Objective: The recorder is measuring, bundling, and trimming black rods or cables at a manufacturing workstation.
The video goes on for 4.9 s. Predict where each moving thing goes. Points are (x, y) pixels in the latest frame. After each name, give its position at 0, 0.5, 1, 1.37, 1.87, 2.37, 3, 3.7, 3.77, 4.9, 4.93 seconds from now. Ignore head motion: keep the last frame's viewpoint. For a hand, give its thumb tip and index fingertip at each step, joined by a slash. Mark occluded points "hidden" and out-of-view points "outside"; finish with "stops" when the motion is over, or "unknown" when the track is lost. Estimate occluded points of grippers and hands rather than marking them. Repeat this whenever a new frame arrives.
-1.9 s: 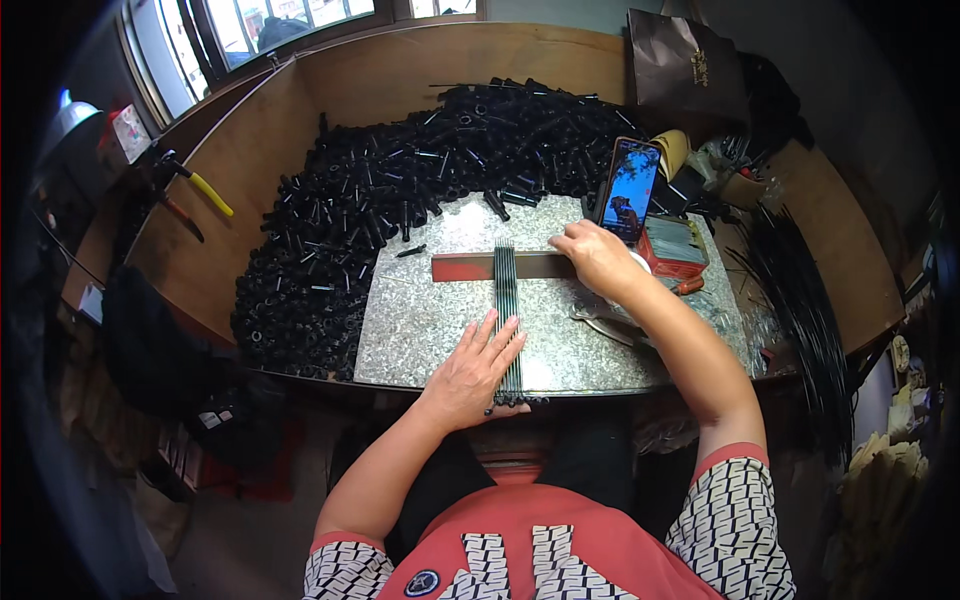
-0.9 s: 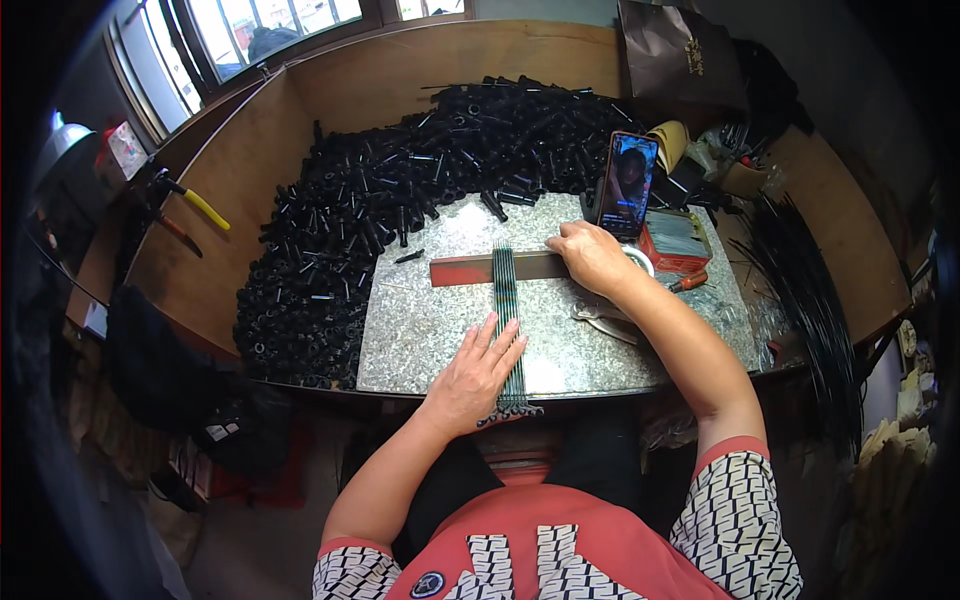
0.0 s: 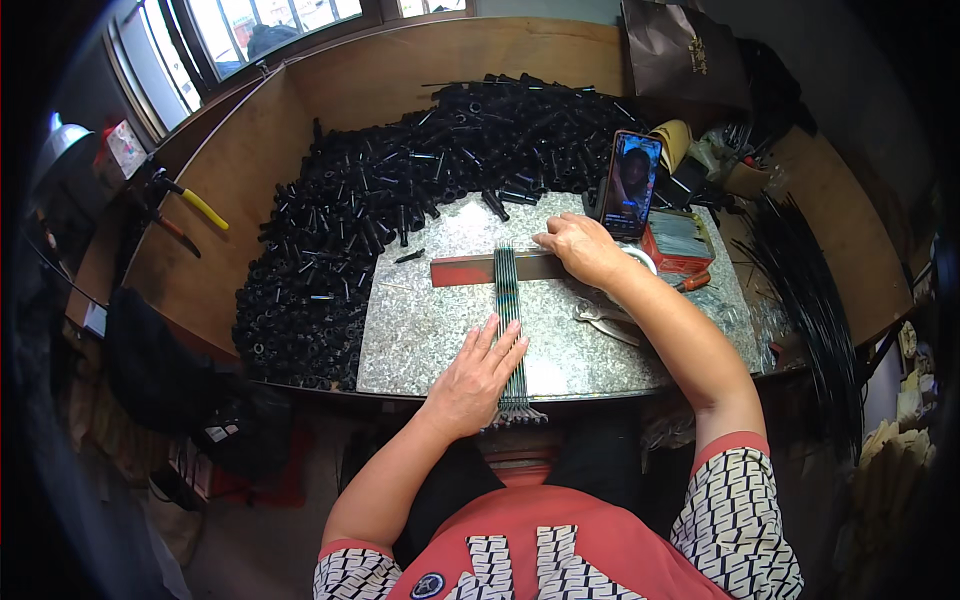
bundle of thin black umbrella ribs: (509, 322) (508, 323) (510, 319) (512, 323) (513, 325) (508, 335) (512, 355) stops
thin silver tie wires: hidden hidden hidden hidden hidden (661, 256) (584, 381) (559, 382) (559, 383) (573, 386) (571, 385)
left hand: (496, 384)/(525, 338) (497, 384)/(524, 338) (499, 386)/(528, 338) (516, 402)/(527, 339) (533, 413)/(526, 338) (545, 437)/(545, 346) (549, 404)/(557, 374) (535, 399)/(543, 376) (539, 400)/(547, 379) (539, 403)/(549, 386) (539, 404)/(549, 387)
right hand: (553, 245)/(545, 242) (546, 244)/(539, 242) (550, 244)/(547, 242) (681, 229)/(681, 226) (691, 239)/(696, 232) (669, 286)/(680, 280) (606, 391)/(612, 377) (602, 395)/(578, 383) (602, 396)/(577, 383) (610, 388)/(589, 375) (611, 391)/(588, 377)

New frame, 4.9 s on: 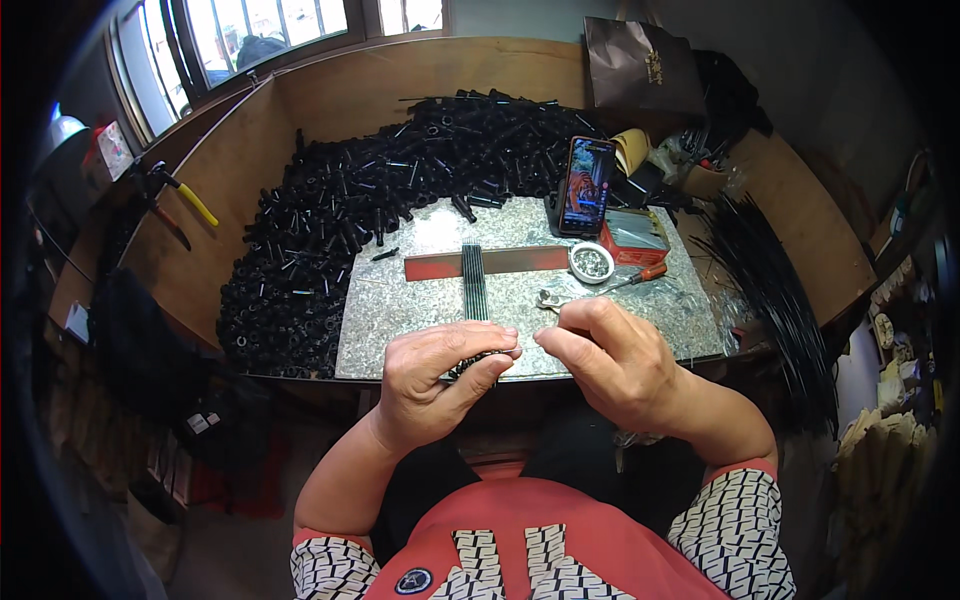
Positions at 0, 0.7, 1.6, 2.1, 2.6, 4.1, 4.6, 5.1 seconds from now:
bundle of thin black umbrella ribs: (475, 310) (471, 311) (477, 307) (507, 339) (498, 290) (534, 366) (503, 389) (509, 400)
thin silver tie wires: (530, 339) (529, 343) (461, 384) (481, 393) (497, 399) (564, 373) (530, 388) hidden
left hand: (502, 355)/(510, 340) (521, 387)/(518, 350) (507, 411)/(503, 351) (503, 394)/(499, 329) (513, 329)/(506, 333) (530, 458)/(546, 441) (478, 366)/(456, 311) (517, 364)/(518, 292)
right hand: (567, 347)/(543, 326) (576, 357)/(544, 331) (504, 386)/(492, 365) (525, 287)/(535, 265) unknown

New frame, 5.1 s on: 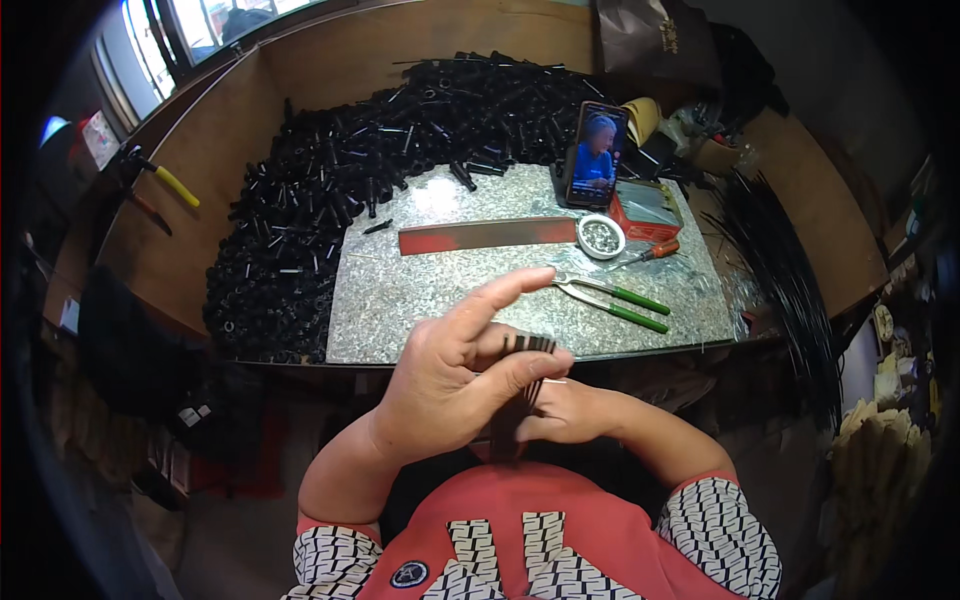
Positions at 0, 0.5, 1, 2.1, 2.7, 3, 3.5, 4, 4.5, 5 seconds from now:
bundle of thin black umbrella ribs: (518, 393) (509, 413) (515, 393) (508, 399) stops
small black plastic notch cap: hidden hidden hidden (465, 287) (464, 301) (471, 300) (479, 307) (481, 306) (479, 307) (483, 317)
left hand: (530, 359)/(532, 276) (494, 357)/(478, 256) (336, 251)/(334, 249) (463, 279)/(469, 262) (456, 295)/(465, 274) (460, 298)/(470, 274) (469, 305)/(480, 279) (476, 334)/(482, 307) (482, 328)/(486, 307) (478, 341)/(492, 318)
right hand: (510, 428)/(492, 410) (498, 352)/(493, 354) (506, 348)/(504, 361) (497, 351)/(496, 364) (497, 346)/(491, 362) (497, 349)/(491, 362) (494, 356)/(490, 364) (491, 355)/(489, 362) (489, 360)/(495, 364) (493, 369)/(493, 369)

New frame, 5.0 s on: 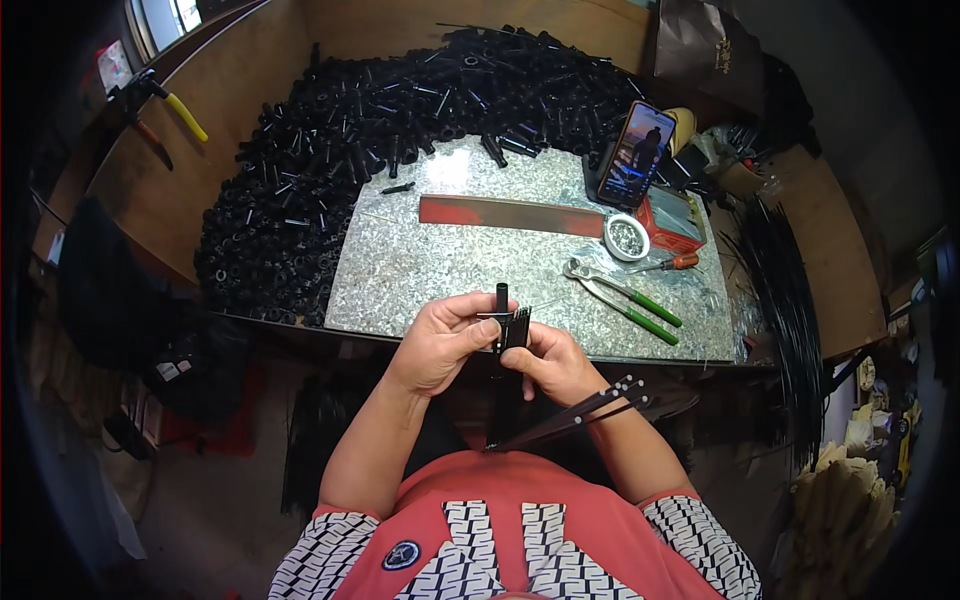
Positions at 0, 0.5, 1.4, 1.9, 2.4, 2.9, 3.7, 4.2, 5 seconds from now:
bundle of thin black umbrella ribs: (509, 387) (504, 392) (499, 390) (503, 380) (494, 377) (486, 376) (503, 398) stops
black plastic runner tube: (492, 150) (492, 150) (492, 150) (492, 150) (492, 150) (484, 168) (517, 255) (510, 272) (514, 277)
left hand: (493, 326)/(509, 303) (492, 320)/(511, 313) (481, 314)/(517, 309) (484, 308)/(517, 305) (477, 302)/(512, 293) (470, 303)/(504, 291) (501, 320)/(534, 302) (502, 320)/(535, 317) (503, 316)/(540, 320)
right hand: (501, 356)/(499, 355) (500, 355)/(504, 359) (506, 349)/(499, 354) (508, 342)/(511, 346) (524, 174)/(523, 158) (493, 173)/(484, 163) (534, 244)/(505, 208) (516, 275)/(503, 231) (514, 279)/(511, 244)

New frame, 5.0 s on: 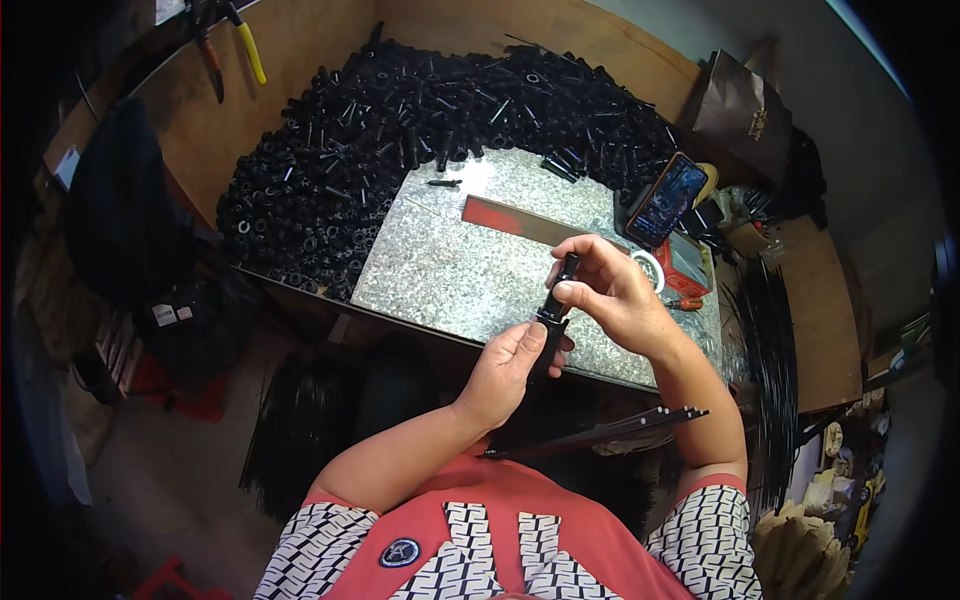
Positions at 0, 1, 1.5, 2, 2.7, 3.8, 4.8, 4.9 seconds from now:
bundle of thin black umbrella ribs: (528, 402) (518, 401) (518, 401) (517, 401) (512, 399) (500, 401) stops
black plastic runner tube: (561, 288) (553, 290) (553, 291) (555, 290) (547, 287) (530, 287) (519, 304) (520, 305)
left hand: (538, 324)/(567, 334) (524, 322)/(554, 330) (527, 324)/(556, 333) (527, 323)/(557, 328) (521, 318)/(551, 316) (505, 317)/(531, 305) (495, 331)/(526, 326) (497, 331)/(526, 326)
right hand: (557, 290)/(557, 258) (543, 342)/(542, 324) (544, 338)/(545, 322) (546, 343)/(534, 318) (535, 338)/(546, 299) (512, 344)/(514, 364) (522, 361)/(517, 378) (520, 362)/(516, 380)

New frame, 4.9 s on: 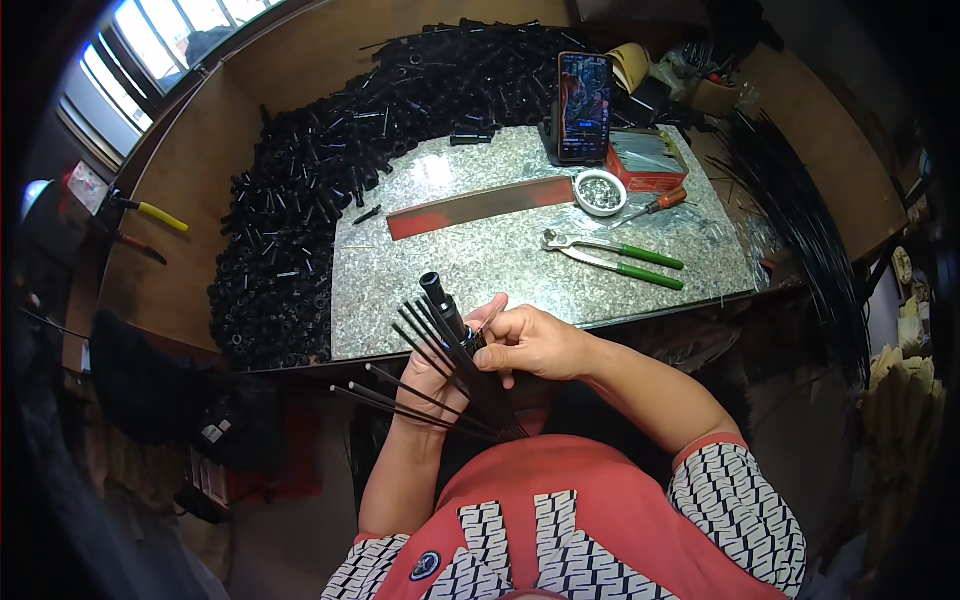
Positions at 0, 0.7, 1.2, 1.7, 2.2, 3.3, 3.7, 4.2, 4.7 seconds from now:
bundle of thin black umbrella ribs: (473, 393) (470, 386) (437, 363) (376, 338) (361, 342) (337, 342) (331, 347) (327, 358) (327, 368)
black plastic runner tube: (444, 304) (442, 307) (406, 277) (365, 290) (365, 310) (332, 321) (328, 335) (328, 350) (332, 367)
left hand: (449, 332)/(481, 312) (447, 331)/(475, 300) (382, 316)/(402, 286) (391, 321)/(380, 308) (391, 338)/(377, 315) (374, 335)/(351, 318) (375, 340)/(355, 335) (376, 350)/(354, 348) (374, 364)/(354, 360)
right hand: (474, 356)/(488, 370) (466, 357)/(494, 366) (430, 332)/(457, 342) (396, 345)/(428, 348) (403, 360)/(429, 348) (384, 349)/(395, 348) (385, 355)/(402, 353) (378, 363)/(386, 364) (381, 382)/(386, 381)

